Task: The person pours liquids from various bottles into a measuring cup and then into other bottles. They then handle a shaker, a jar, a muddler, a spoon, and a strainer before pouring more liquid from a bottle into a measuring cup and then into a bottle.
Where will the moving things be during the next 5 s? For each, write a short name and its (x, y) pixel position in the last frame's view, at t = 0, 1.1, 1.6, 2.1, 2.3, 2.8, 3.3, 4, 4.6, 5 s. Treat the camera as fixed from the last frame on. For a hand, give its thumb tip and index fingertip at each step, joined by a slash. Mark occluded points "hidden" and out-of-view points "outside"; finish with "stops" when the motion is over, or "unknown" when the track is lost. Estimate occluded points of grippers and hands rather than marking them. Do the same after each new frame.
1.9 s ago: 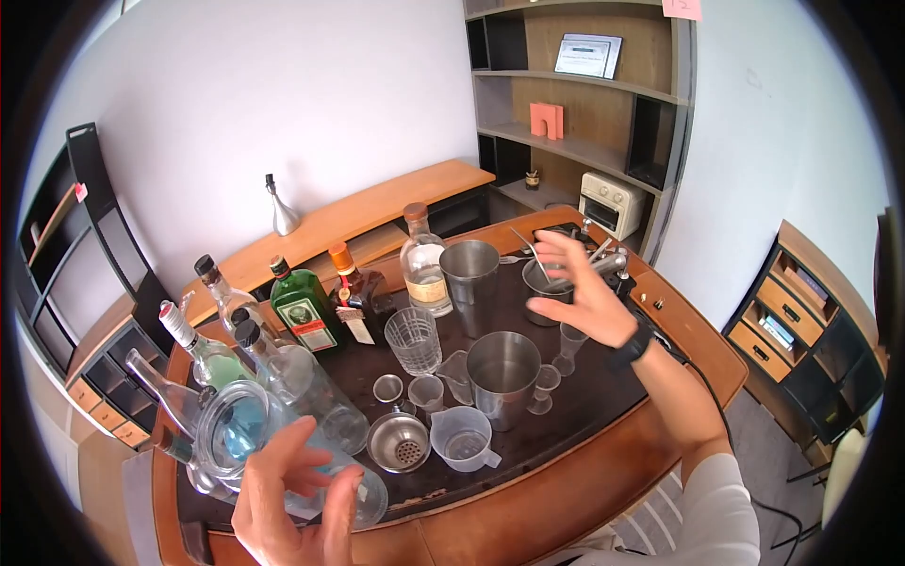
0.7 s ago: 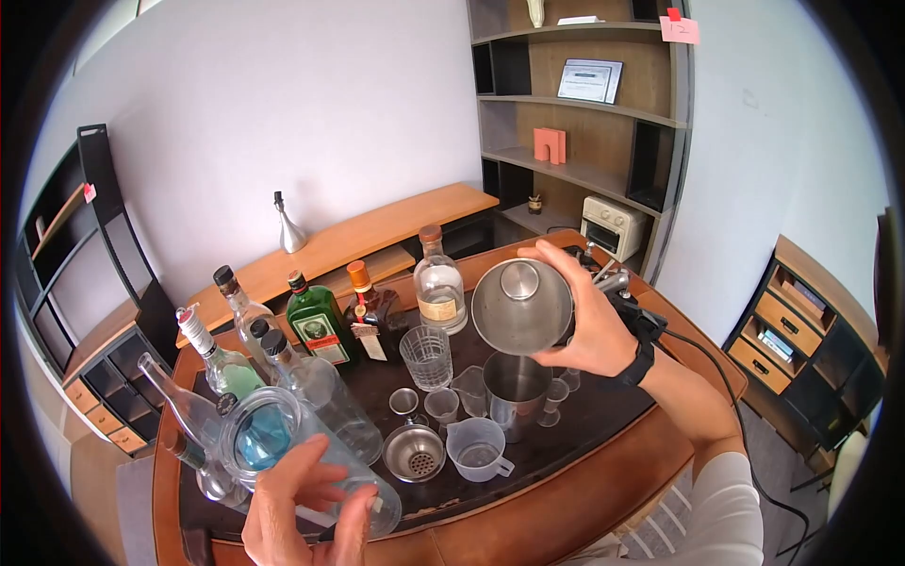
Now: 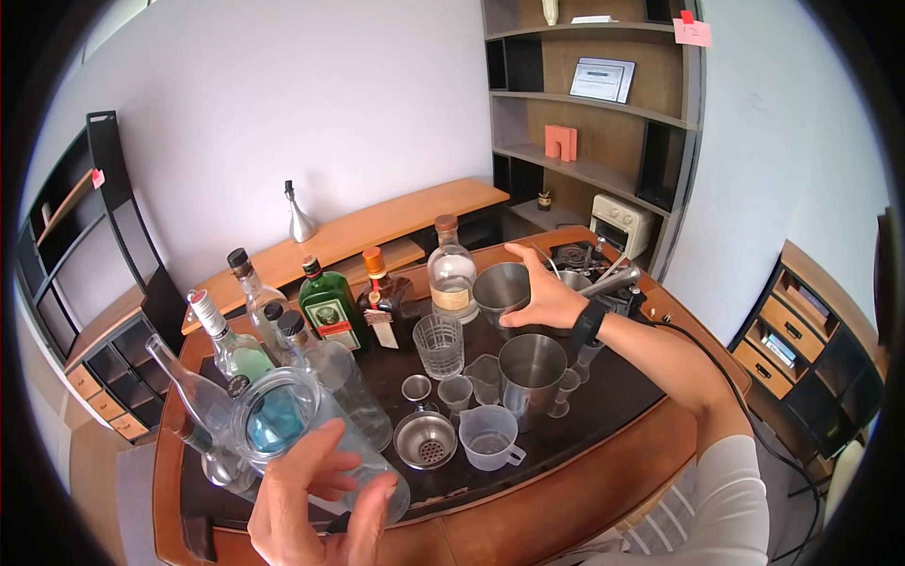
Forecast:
patterned glass tumbler: (440, 345) (440, 345) (440, 345) (435, 350) (427, 330) (471, 316) (539, 421) (526, 345) (434, 322) (438, 336)
left hand: (374, 467)/(331, 422) (260, 502)/(210, 457) (271, 504)/(207, 462) (268, 499)/(206, 457) (301, 498)/(229, 450) (450, 431)/(352, 350) (533, 456)/(497, 373) (489, 464)/(368, 373) (248, 465)/(161, 410) (286, 465)/(211, 403)
right hand: (502, 323)/(510, 244) (497, 311)/(502, 226) (448, 358)/(412, 301) (452, 361)/(416, 321) (445, 344)/(412, 295) (490, 357)/(454, 238) (552, 459)/(538, 361) (541, 402)/(514, 257) (443, 340)/(414, 283) (451, 349)/(422, 304)

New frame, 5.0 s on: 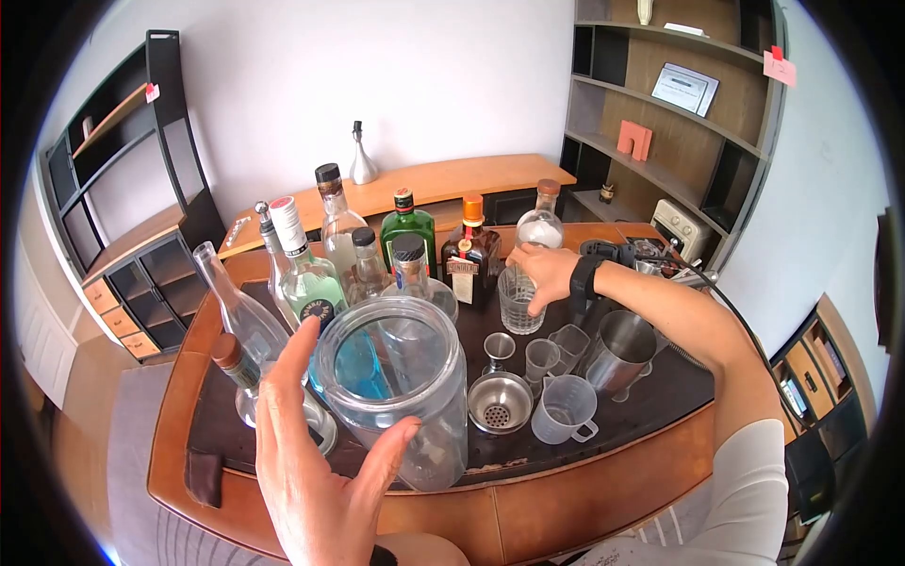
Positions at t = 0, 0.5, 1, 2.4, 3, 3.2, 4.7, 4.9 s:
tall clear jar: (396, 389) (396, 389) (392, 395) (403, 402) (400, 402) (395, 405) (186, 396) (188, 389)
left hand: (403, 417)/(316, 327) (419, 430)/(358, 397) (428, 457)/(357, 432) (454, 438)/(345, 366) (471, 418)/(312, 381) (467, 421)/(307, 391) (202, 382)/(120, 389) (206, 369)/(125, 376)
right hand: (534, 314)/(511, 262) (535, 318)/(511, 268) (538, 323)/(513, 275) (682, 397)/(684, 361) (675, 400)/(676, 368) (675, 397)/(675, 363) (677, 375)/(673, 350) (674, 376)/(672, 351)

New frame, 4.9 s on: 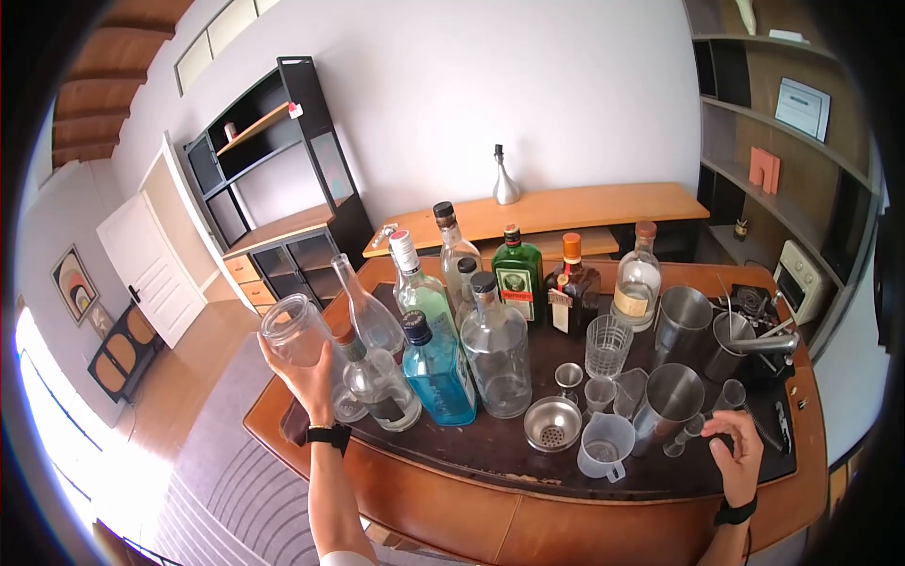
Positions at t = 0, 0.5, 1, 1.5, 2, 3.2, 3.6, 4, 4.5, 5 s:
clear liquor bottle with red label: (468, 300) (468, 300) (468, 300) (468, 300) (464, 313) (520, 259) (556, 247) (652, 421) (666, 494) (634, 460)
black bottle cap: (467, 265) (467, 265) (467, 265) (467, 265) (466, 265) (537, 169) (584, 108) (750, 233) (742, 417) (630, 349)
left hand: (326, 343)/(259, 334) (294, 349)/(230, 355) (580, 481)/(551, 482) (539, 423)/(518, 438) (536, 423)/(514, 440) (539, 424)/(519, 439) (535, 422)/(515, 437) (537, 430)/(524, 437) (652, 552)/(635, 437) (649, 528)/(596, 417)
right hand: (711, 444)/(718, 417) (709, 445)/(715, 418) (715, 421)/(718, 391) (551, 273)/(548, 251) (457, 289)/(469, 265) (518, 188)/(533, 184) (557, 132)/(583, 139) (721, 273)/(726, 258) (693, 483)/(716, 431) (624, 555)/(692, 428)

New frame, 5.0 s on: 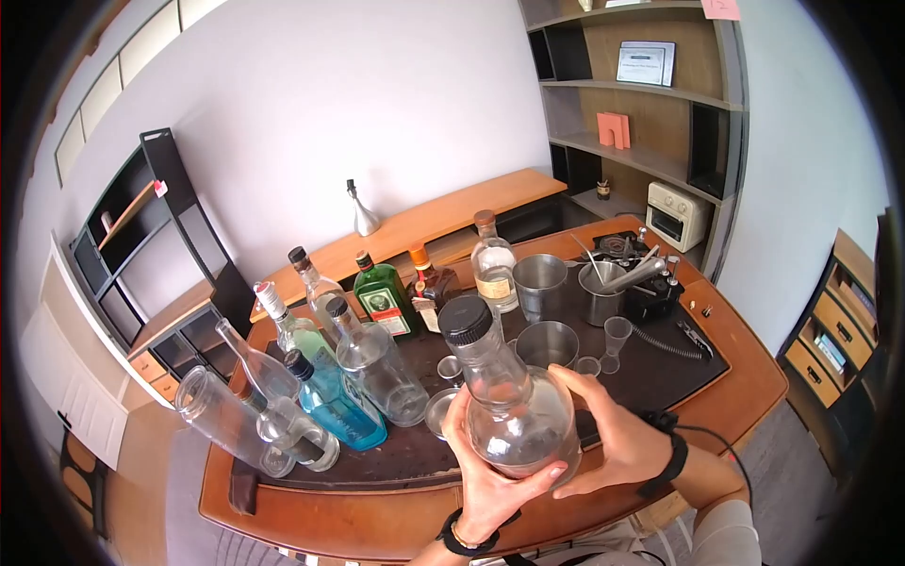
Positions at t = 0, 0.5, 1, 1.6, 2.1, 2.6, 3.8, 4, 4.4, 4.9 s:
clear liquor bottle with red label: (518, 413) (614, 419) (666, 409) (675, 400) (685, 407) (689, 404) (683, 402) (682, 404) (683, 400) (669, 387)
black bottle cap: (465, 320) (627, 339) (707, 327) (720, 325) (737, 349) (754, 342) (751, 319) (751, 320) (739, 318) (662, 322)
steel shaker tin: (547, 348) (547, 348) (547, 348) (542, 301) (589, 297) (592, 307) (582, 316) stops
small clear plastic jigger: (585, 369) (585, 369) (585, 369) (585, 369) (585, 369) (585, 369) (587, 368) (585, 368) (579, 383) (573, 401)
left hand: (565, 467)/(464, 388) (616, 484)/(563, 391) (562, 387)/(534, 299) (575, 328)/(537, 231) (606, 317)/(600, 247) (608, 319)/(598, 260) (585, 403)/(602, 355) (583, 392)/(595, 352) (583, 416)/(593, 387) (575, 416)/(579, 385)
right hand: (553, 498)/(555, 367) (599, 493)/(625, 367) (643, 479)/(680, 360) (656, 464)/(688, 359) (667, 460)/(689, 353) (668, 459)/(692, 349) (659, 457)/(684, 372) (654, 460)/(682, 374) (654, 459)/(693, 361) (651, 438)/(686, 343)

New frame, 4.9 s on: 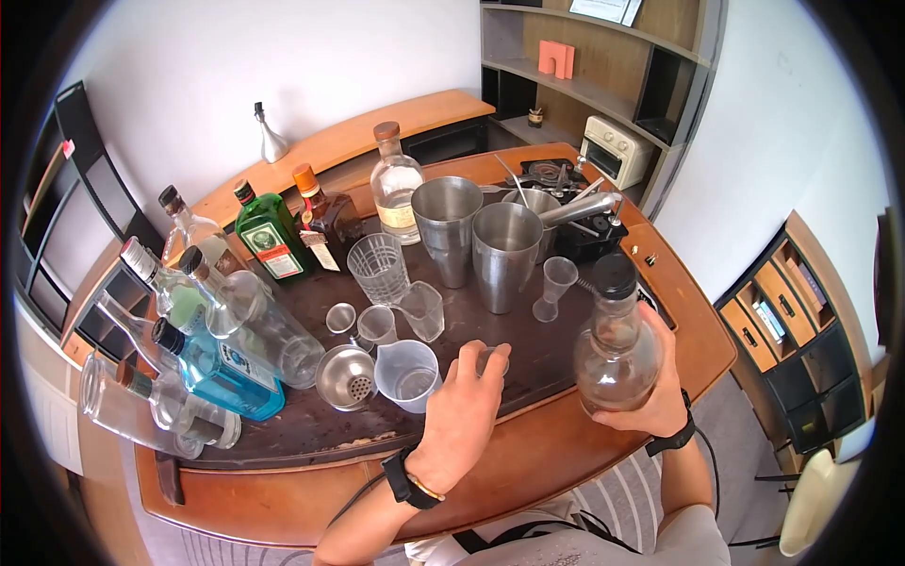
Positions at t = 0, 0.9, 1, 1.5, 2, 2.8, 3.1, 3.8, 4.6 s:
clear liquor bottle with red label: (617, 357) (584, 384) (582, 382) (576, 380) (591, 374) (589, 367) (587, 365) (586, 363) (584, 357)
black bottle cap: (614, 276) (513, 357) (511, 354) (398, 319) (259, 315) (254, 325) (245, 326) (234, 324) (230, 322)
left hand: (497, 384)/(502, 348) (515, 383)/(530, 334) (518, 381)/(526, 332) (422, 329)/(396, 301) (245, 321)/(264, 289) (257, 332)/(259, 307) (233, 334)/(239, 315) (226, 328)/(224, 307) (229, 327)/(219, 310)
right hand: (594, 418)/(642, 305) (588, 433)/(602, 338) (584, 434)/(599, 338) (584, 423)/(595, 338) (612, 411)/(607, 333) (627, 402)/(599, 327) (624, 398)/(594, 326) (627, 391)/(590, 323) (633, 391)/(584, 323)

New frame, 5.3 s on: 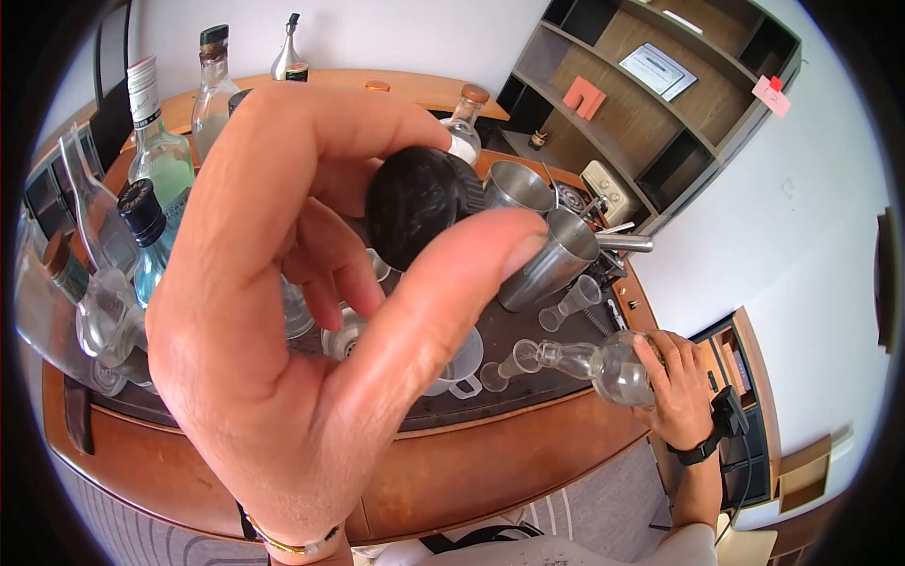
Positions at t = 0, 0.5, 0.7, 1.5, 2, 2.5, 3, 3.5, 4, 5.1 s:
clear liquor bottle with red label: (615, 366) (617, 367) (617, 367) (616, 371) (630, 352) (599, 315) (600, 333) (585, 340) (576, 340) (592, 338)
black bottle cap: (421, 205) (425, 208) (427, 208) (431, 211) (435, 218) (442, 215) (443, 216) (456, 223) (455, 223) (455, 233)
left hand: (426, 211)/(374, 155) (443, 216)/(385, 148) (448, 214)/(383, 147) (451, 217)/(390, 147) (449, 234)/(422, 175) (496, 236)/(437, 173) (486, 236)/(439, 181) (487, 232)/(446, 184) (496, 243)/(448, 187) (495, 249)/(449, 189)
right hand: (644, 405)/(638, 336) (646, 407)/(640, 338) (649, 406)/(640, 338) (643, 409)/(642, 338) (600, 409)/(654, 317) (574, 355)/(618, 281) (571, 374)/(622, 301) (559, 378)/(603, 307) (551, 388)/(598, 318) (591, 349)/(629, 294)

